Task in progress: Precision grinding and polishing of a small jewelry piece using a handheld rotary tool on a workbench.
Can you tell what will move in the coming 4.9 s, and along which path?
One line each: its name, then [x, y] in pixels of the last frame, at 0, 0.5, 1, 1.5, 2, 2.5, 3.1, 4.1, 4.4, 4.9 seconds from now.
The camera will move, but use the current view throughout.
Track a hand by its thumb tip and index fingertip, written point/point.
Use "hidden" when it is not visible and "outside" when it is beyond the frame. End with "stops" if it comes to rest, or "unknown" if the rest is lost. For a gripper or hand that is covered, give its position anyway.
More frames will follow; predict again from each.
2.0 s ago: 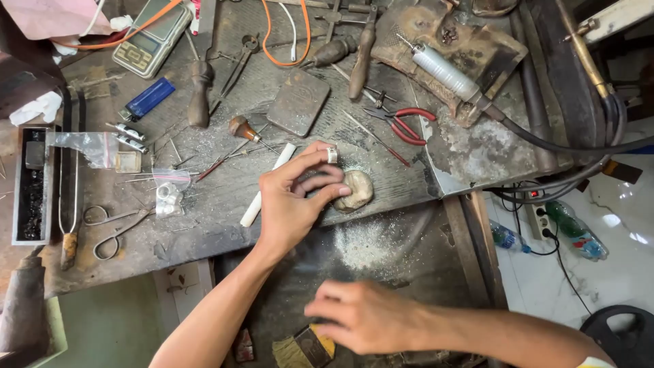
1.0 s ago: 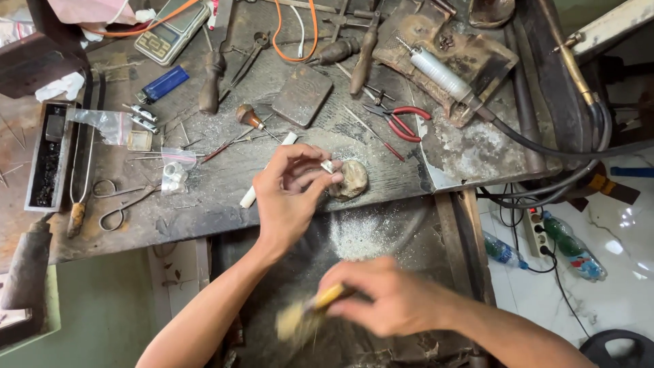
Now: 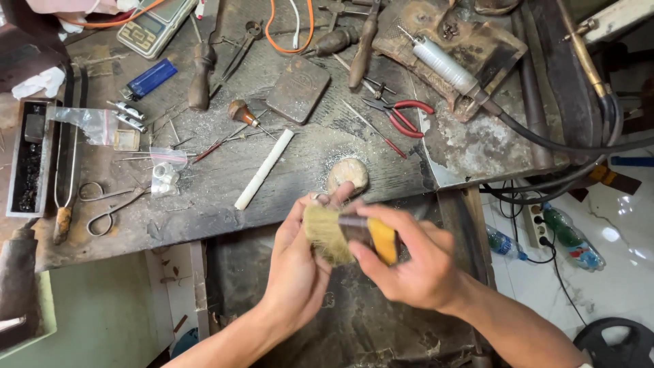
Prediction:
yellow-handled paintbrush: [349, 235] [472, 170] [483, 168] [475, 149] [414, 112] [353, 94] [321, 77] [289, 144] [274, 147] [259, 164]
silver ring: [321, 198] hidden hidden hidden hidden hidden hidden hidden [229, 157] [249, 203]
white wax stick: [265, 169] [265, 169] [265, 169] [265, 169] [265, 169] [265, 169] [269, 143] [240, 131] [213, 155] [213, 155]
red-handled pliers: [399, 112] [399, 112] [374, 68] [360, 59] [369, 64] [360, 40] stops
needle file with dark red grip: [375, 130] [375, 130] [375, 130] [388, 142] [371, 98] [353, 53] hidden [342, 56] stops
needle file with bright red grip: [368, 87] [378, 85] [387, 84] [369, 66] stops
square metal block: [298, 89] [298, 89] [298, 89] [298, 89] [298, 101] [298, 108] [247, 71] stops
wooden-handled jeweler's saw: [363, 49] [363, 49] outside [312, 26] stops
dark-handled hand vise: [334, 43] [334, 43] [336, 15] [310, 18] stops
left hand: [322, 209]/[325, 207] [374, 99]/[394, 101] [329, 85]/[359, 24] [347, 105]/[373, 114] [343, 60]/[353, 45] [312, 70]/[321, 38] [278, 164]/[261, 125] [243, 142]/[224, 130] [241, 167]/[224, 160] [255, 204]/[248, 205]
right hand: [354, 244]/[365, 209] [473, 176]/[500, 158] [485, 180]/[505, 168] [478, 162]/[498, 148] [427, 129]/[424, 106] [372, 110]/[357, 86] [346, 89]/[325, 75] [315, 143]/[271, 143] [301, 144]/[261, 143] [282, 157]/[242, 168]

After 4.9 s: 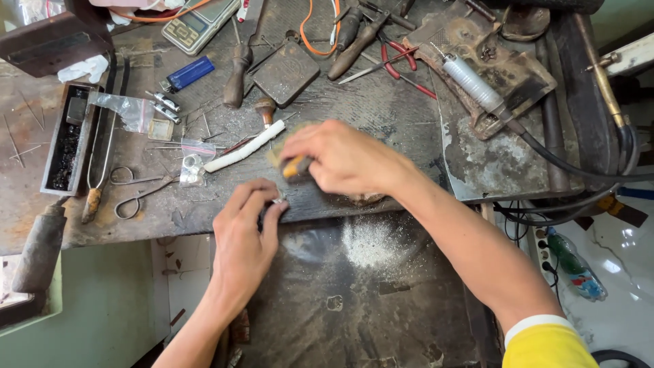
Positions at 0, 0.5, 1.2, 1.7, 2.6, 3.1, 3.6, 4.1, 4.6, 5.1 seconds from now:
yellow-handled paintbrush: [290, 162] [280, 180] [313, 216] [309, 167] [335, 235] [382, 228] [375, 272] [399, 173] [375, 146] [417, 185]
silver ring: [278, 198] [342, 274] hidden hidden hidden hidden [357, 246] [352, 236] [337, 201] [346, 214]
left hand: [284, 199]/[277, 200] [344, 283]/[339, 276] [359, 288]/[336, 282] [342, 267]/[359, 269] [366, 260]/[372, 263] [368, 299]/[363, 302] [354, 245]/[353, 254] [354, 240]/[348, 251] [350, 205]/[332, 203] [356, 228]/[342, 226]
right hand: [315, 156]/[275, 163] [309, 170]/[267, 183] [347, 212]/[313, 208] [321, 177]/[327, 180] [361, 243]/[336, 220] [375, 246]/[382, 245] [387, 280]/[384, 269] [418, 176]/[402, 169] [394, 144]/[382, 152] [453, 187]/[411, 189]

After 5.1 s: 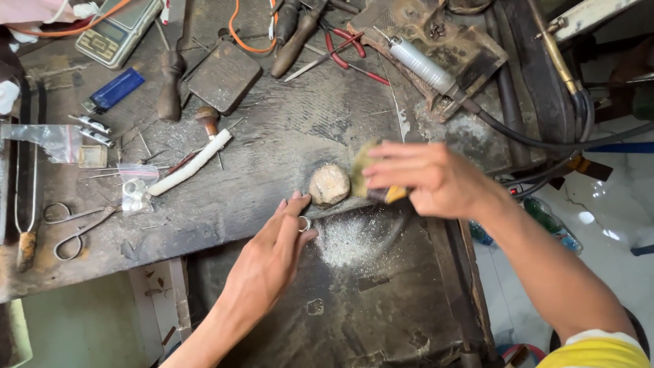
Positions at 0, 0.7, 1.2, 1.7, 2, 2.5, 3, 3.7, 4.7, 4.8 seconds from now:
yellow-handled paintbrush: [376, 180] [374, 189] [375, 155] [371, 207] [371, 213] [369, 166] [372, 217] [388, 207] [326, 190] [312, 182]
silver ring: [304, 223] [298, 216] [294, 224] [301, 230] [306, 233] [308, 235] [310, 237] [307, 236] [282, 224] [280, 225]
left hand: [315, 236]/[301, 236] [300, 224]/[296, 224] [305, 233]/[290, 233] [312, 238]/[306, 224] [316, 240]/[307, 223] [309, 241]/[315, 229] [320, 249]/[312, 228] [316, 246]/[311, 225] [284, 223]/[282, 217] [284, 223]/[280, 217]
right hand: [413, 178]/[370, 186] [399, 189]/[371, 186] [407, 153]/[372, 162] [402, 206]/[361, 207] [404, 214]/[373, 208] [400, 157]/[357, 172] [403, 221]/[372, 208] [410, 212]/[393, 199] [357, 197]/[322, 189] [346, 180]/[307, 180]

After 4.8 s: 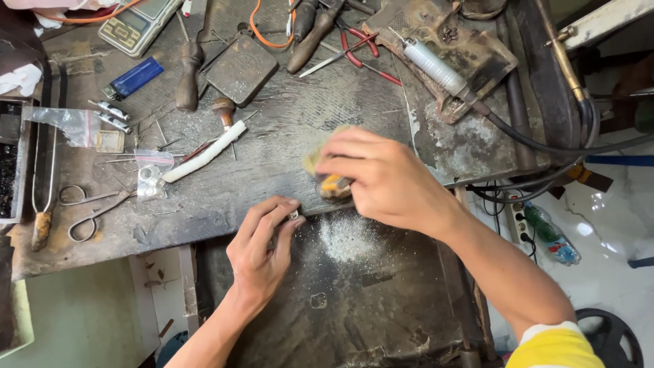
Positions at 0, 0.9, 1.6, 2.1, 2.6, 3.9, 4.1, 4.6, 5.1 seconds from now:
yellow-handled paintbrush: [327, 174] [402, 181] [358, 165] [295, 161] [275, 136] [309, 233] [323, 242] [343, 210] [358, 195]
silver ring: [293, 215] [296, 215] [290, 213] [260, 210] [258, 204] [239, 203] [262, 210] hidden hidden
left hand: [297, 214]/[293, 207] [297, 213]/[296, 206] [292, 213]/[289, 203] [267, 204]/[258, 197] [261, 202]/[254, 199] [243, 209]/[221, 194] [266, 214]/[253, 198] [305, 209]/[307, 224] [329, 210]/[333, 205]
right hand: [360, 173]/[323, 171] [421, 194]/[393, 182] [379, 187]/[361, 163] [302, 189]/[270, 153] [307, 155]/[267, 139] [342, 237]/[305, 234] [352, 256]/[331, 236] [351, 226]/[361, 213] [368, 213]/[382, 202]

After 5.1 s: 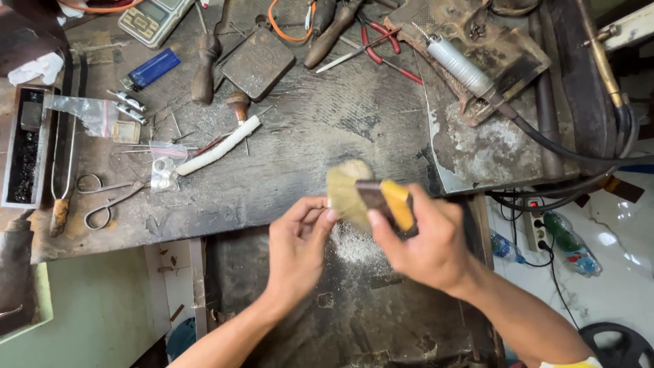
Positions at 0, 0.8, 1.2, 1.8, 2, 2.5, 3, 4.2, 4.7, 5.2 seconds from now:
yellow-handled paintbrush: [370, 198] [345, 88] stops
silver ring: hidden [341, 161] [354, 145] [353, 143] [354, 143] [354, 144] [354, 145] [336, 152] [336, 152] hidden
silver rotary tool handpiece: [459, 67] [459, 67] [459, 67] [459, 67] [459, 67] [459, 67] [459, 67] [482, 200] [516, 207] [460, 178]
white wax stick: [220, 148] [220, 148] [220, 148] [220, 148] [220, 148] [220, 148] [220, 148] [220, 148] [245, 127] [334, 148]
left hand: [339, 213]/[344, 207] [342, 171]/[321, 161] [353, 154]/[334, 137] [353, 151]/[334, 135] [354, 152]/[335, 134] [354, 153]/[335, 134] [354, 153]/[333, 136] [322, 154]/[323, 131] [240, 135]/[236, 128] [330, 164]/[340, 137]
right hand: [380, 219]/[395, 207] [388, 130]/[400, 96] [372, 153]/[369, 147] [384, 141]/[387, 132] [395, 139]/[402, 119] [399, 139]/[415, 109] [399, 139]/[416, 107] [478, 190]/[485, 188] [484, 218]/[539, 212] [427, 189]/[439, 168]

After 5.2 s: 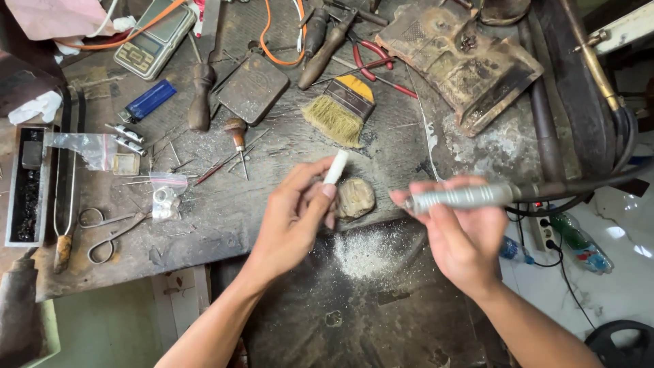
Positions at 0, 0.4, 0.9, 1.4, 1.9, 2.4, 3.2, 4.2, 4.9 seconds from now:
silver ring: hidden hidden hidden [334, 173] [354, 177] stops
silver rotary tool handpiece: [462, 197] [416, 157] [410, 158] [429, 159] [442, 183] [432, 195] [428, 194] [424, 187] [426, 189]
white wax stick: [333, 172] [336, 164] [335, 163] [261, 159] stops
left hand: [330, 189]/[338, 160] [326, 175]/[338, 160] [323, 173]/[333, 158] [334, 177]/[338, 161] [346, 179]/[358, 160] [349, 179]/[356, 170] [349, 181]/[347, 185] stops
right hand: [429, 210]/[439, 189] [390, 161]/[405, 144] [383, 162]/[395, 148] [409, 161]/[422, 143] [420, 185]/[433, 165] [412, 196]/[428, 180] [407, 194]/[424, 181] [386, 191]/[403, 170] [386, 195]/[429, 159]

